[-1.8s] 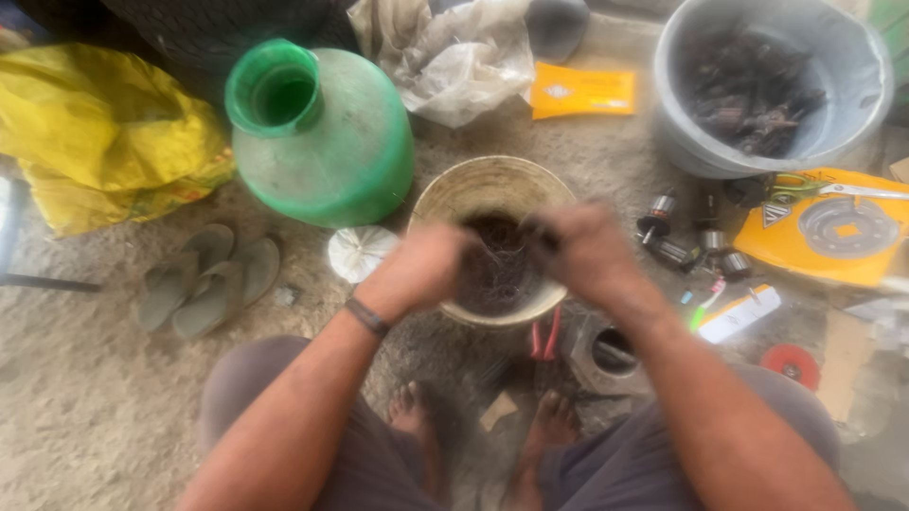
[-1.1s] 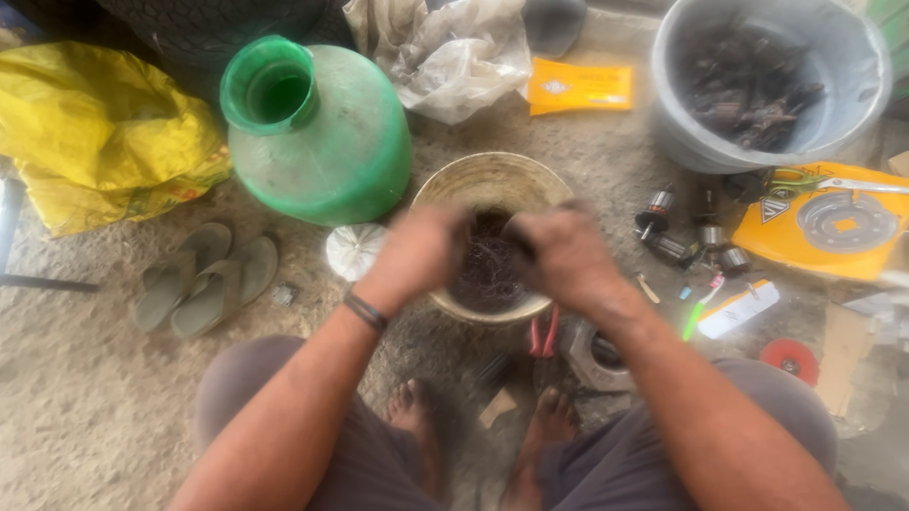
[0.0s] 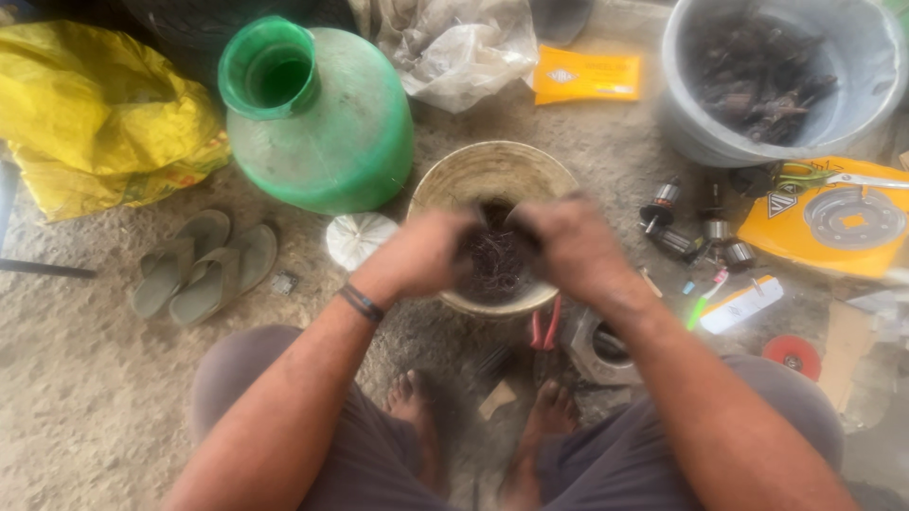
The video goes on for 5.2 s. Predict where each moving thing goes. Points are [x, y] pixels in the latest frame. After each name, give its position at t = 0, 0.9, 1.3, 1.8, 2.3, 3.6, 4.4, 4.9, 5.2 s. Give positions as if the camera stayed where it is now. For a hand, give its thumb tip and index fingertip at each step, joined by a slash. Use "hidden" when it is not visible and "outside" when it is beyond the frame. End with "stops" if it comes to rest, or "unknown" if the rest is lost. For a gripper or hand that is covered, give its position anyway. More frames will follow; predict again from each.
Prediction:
dark ribbed motor armature: [494, 363] [494, 363] [494, 363] [494, 363] hidden [509, 254] [507, 230] [506, 278] [500, 260]
tangled bunch of copper wire: [494, 238] [485, 192] [459, 236] [485, 254] hidden hidden hidden hidden hidden
left hand: [478, 253]/[497, 218] [443, 181]/[439, 168] [411, 198]/[410, 179] [469, 252]/[476, 246] [499, 238]/[498, 230] [497, 233]/[531, 228] [486, 216]/[528, 221] [521, 277]/[541, 229] [515, 245]/[535, 197]
right hand: [516, 235]/[518, 235] [525, 196]/[535, 179] [493, 258]/[497, 221] [484, 391]/[462, 361] [476, 369]/[478, 356] [560, 228]/[551, 198] [508, 254]/[531, 186] [526, 302]/[533, 238] [535, 258]/[533, 223]

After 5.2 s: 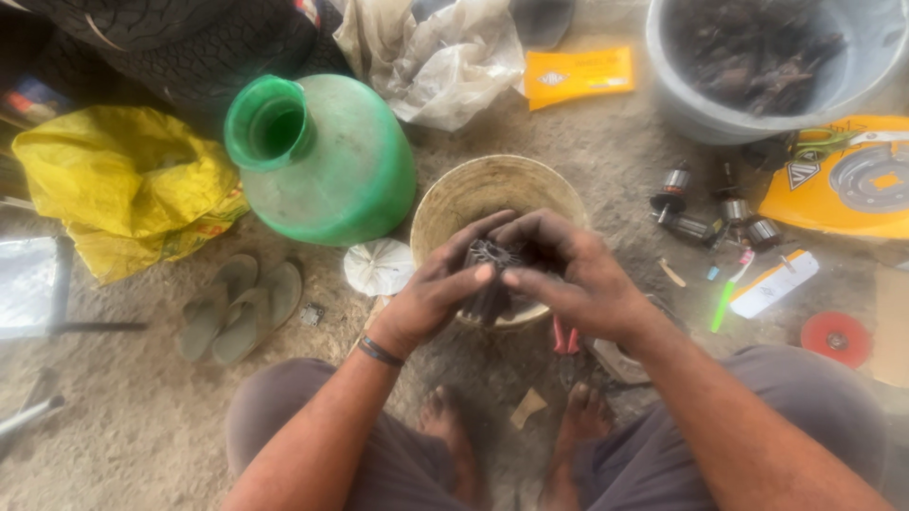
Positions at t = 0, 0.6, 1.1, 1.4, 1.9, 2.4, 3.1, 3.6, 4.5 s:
dark ribbed motor armature: [487, 280] [487, 273] [463, 245] [459, 240] [459, 244] [440, 232] [447, 212] [436, 226] [455, 248]
left hand: [482, 273]/[506, 218] [472, 254]/[503, 223] [447, 227]/[463, 215] [439, 221]/[463, 214] [431, 220]/[462, 217] [413, 210]/[442, 214] [465, 194]/[444, 190] [464, 238]/[473, 198] [435, 225]/[447, 216]
right hand: [509, 280]/[504, 246] [509, 267]/[505, 241] [507, 277]/[507, 267] [510, 262]/[510, 253] [509, 262]/[510, 249] [503, 273]/[504, 263] [528, 260]/[529, 249] [512, 270]/[522, 263] [499, 279]/[492, 273]

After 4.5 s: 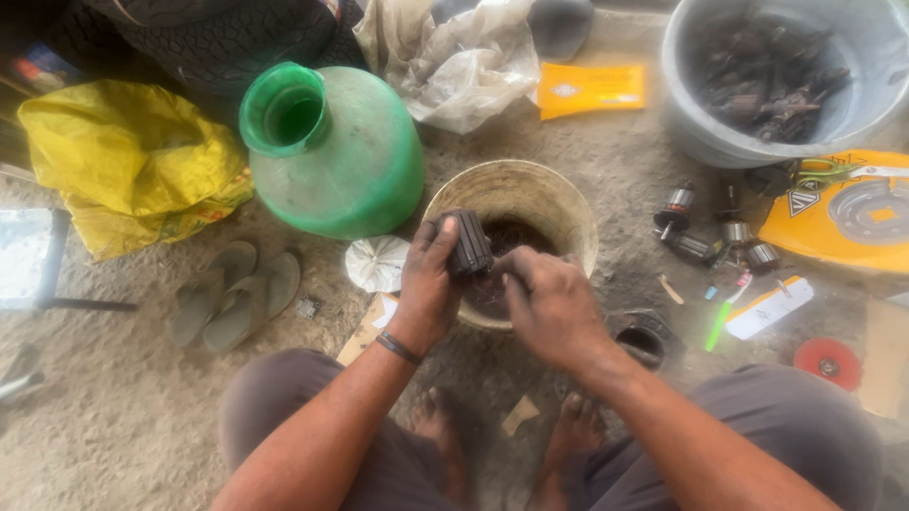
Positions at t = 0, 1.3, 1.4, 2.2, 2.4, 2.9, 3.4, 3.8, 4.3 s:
dark ribbed motor armature: [467, 244] [533, 307] [516, 289] [460, 238] [458, 234] [444, 238] [496, 278] [517, 291] [521, 282]
thin copper winding strand: [498, 270] hidden hidden [501, 272] [494, 273] [500, 261] [568, 213] hidden hidden
left hand: [448, 219]/[460, 211] [525, 305]/[555, 264] [517, 276]/[519, 252] [480, 235]/[445, 214] [473, 230]/[439, 212] [424, 205]/[432, 206] [520, 279]/[519, 231] [535, 314]/[537, 271] [539, 312]/[529, 266]
right hand: [509, 279]/[502, 273] [638, 200]/[615, 200] [610, 231]/[594, 223] [505, 287]/[517, 251] [506, 288]/[511, 279] [522, 277]/[529, 277] [642, 172]/[636, 177] [569, 202]/[580, 213] [543, 266]/[548, 263]

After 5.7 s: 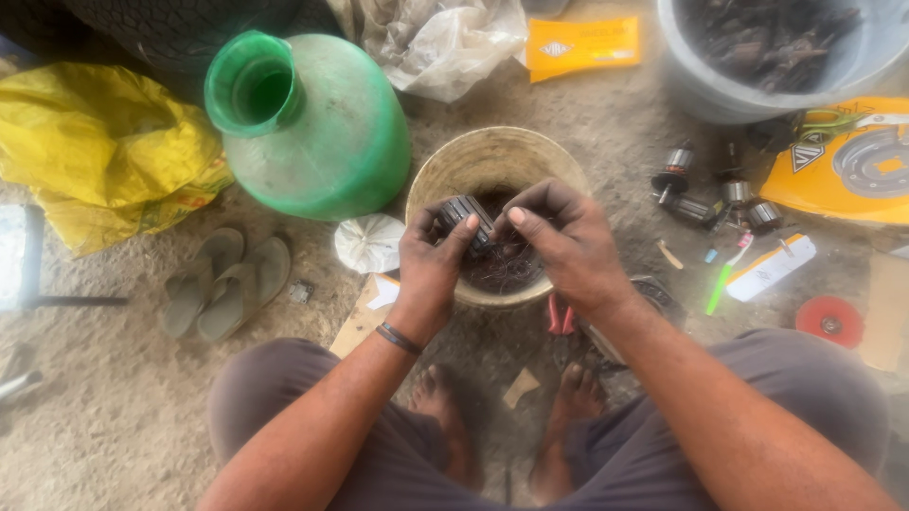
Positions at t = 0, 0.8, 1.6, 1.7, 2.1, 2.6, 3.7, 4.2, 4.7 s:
dark ribbed motor armature: [466, 224] [451, 237] [532, 272] [537, 274] [491, 238] [444, 223] [479, 233] [444, 225] [430, 220]
thin copper winding strand: [501, 227] [488, 250] [560, 239] [561, 242] [538, 212] [501, 228] [513, 257] [502, 243] [502, 219]
left hand: [472, 219]/[460, 202] [443, 207]/[442, 191] [525, 285]/[548, 252] [536, 289]/[554, 250] [490, 233]/[486, 203] [431, 193]/[437, 186] [465, 231]/[473, 201] [420, 201]/[429, 195] [402, 192]/[424, 186]
right hand: [516, 212]/[513, 213] [492, 265]/[500, 260] [572, 172]/[572, 177] [571, 170]/[573, 176] [560, 182]/[562, 192] [528, 236]/[534, 238] [530, 272]/[533, 274] [531, 259]/[541, 261] [537, 218]/[538, 230]

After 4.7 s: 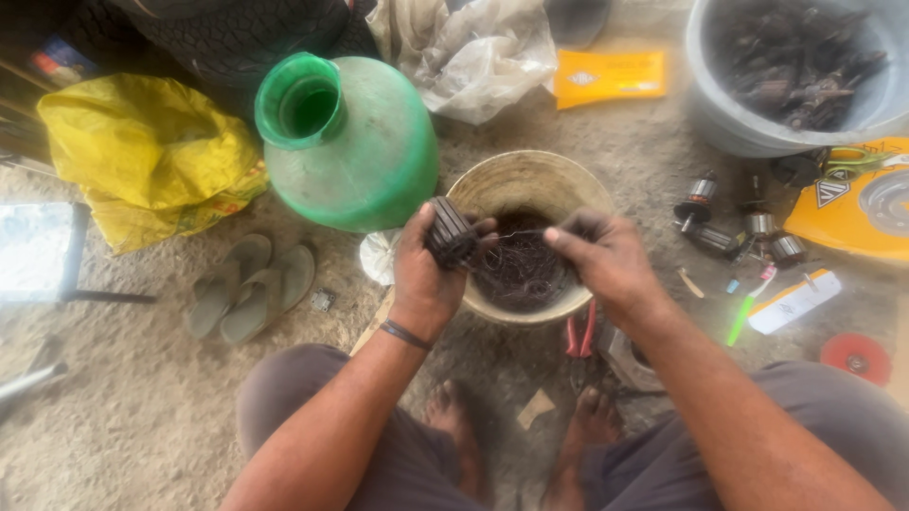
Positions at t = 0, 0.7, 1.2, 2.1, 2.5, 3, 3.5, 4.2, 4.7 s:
dark ribbed motor armature: [449, 233] [454, 233] [468, 254] [519, 271] [480, 244] [470, 241] [461, 240] [464, 247] [467, 253]
thin copper winding strand: [520, 234] [525, 240] [554, 224] [524, 253] [511, 265] [514, 257] [513, 256] [532, 253] [511, 264]
left hand: [424, 204]/[444, 199] [428, 213]/[459, 188] [466, 220]/[472, 197] [548, 306]/[525, 261] [475, 222]/[470, 215] [477, 226]/[460, 216] [473, 224]/[453, 228] [439, 215]/[460, 215] [456, 226]/[471, 206]
right hand: [554, 234]/[555, 246] [553, 231]/[552, 239] [607, 191]/[599, 203] [556, 259]/[564, 263] [531, 253]/[531, 261] [544, 218]/[543, 221] [536, 240]/[537, 245] [558, 215]/[563, 225] [513, 271]/[516, 268]

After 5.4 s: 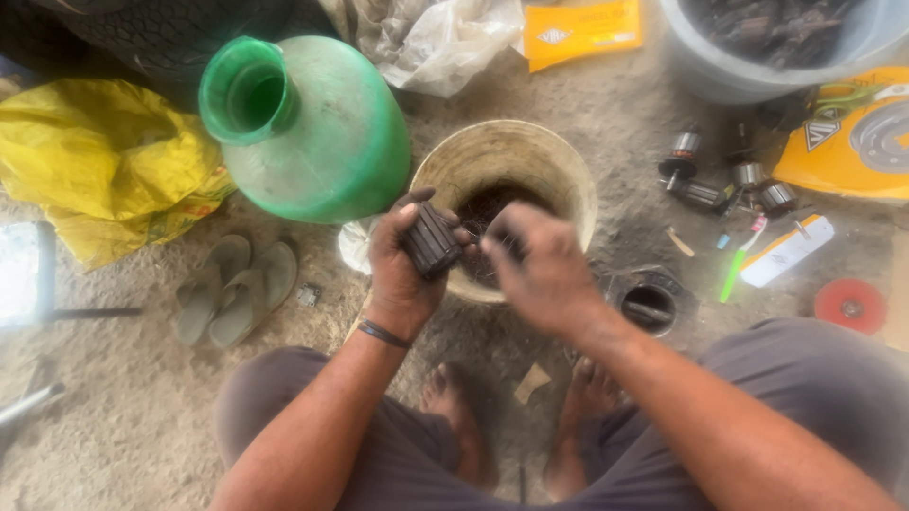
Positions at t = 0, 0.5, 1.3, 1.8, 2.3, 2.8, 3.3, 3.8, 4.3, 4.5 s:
dark ribbed motor armature: [428, 238] [510, 275] [461, 230] [440, 241] [430, 235] [427, 236] [412, 229] [510, 289] [482, 256] [463, 247]
thin copper winding strand: [479, 238] [539, 234] [501, 258] [487, 255] [476, 252] [465, 271] [479, 239] [569, 223] [550, 218] [545, 216]
left hand: [407, 208]/[430, 187] [532, 301]/[529, 254] [472, 229]/[455, 206] [421, 204]/[432, 211] [409, 204]/[417, 199] [401, 200]/[411, 204] [387, 198]/[404, 188] [532, 313]/[536, 275] [511, 261]/[495, 232] [450, 235]/[463, 216]
right hand: [489, 242]/[492, 249] [548, 176]/[547, 180] [504, 274]/[510, 253] [500, 261]/[515, 253] [495, 259]/[509, 265] [479, 285]/[494, 295] [514, 259]/[523, 266] [650, 101]/[641, 125] [896, 64]/[879, 124] [892, 71]/[870, 112]

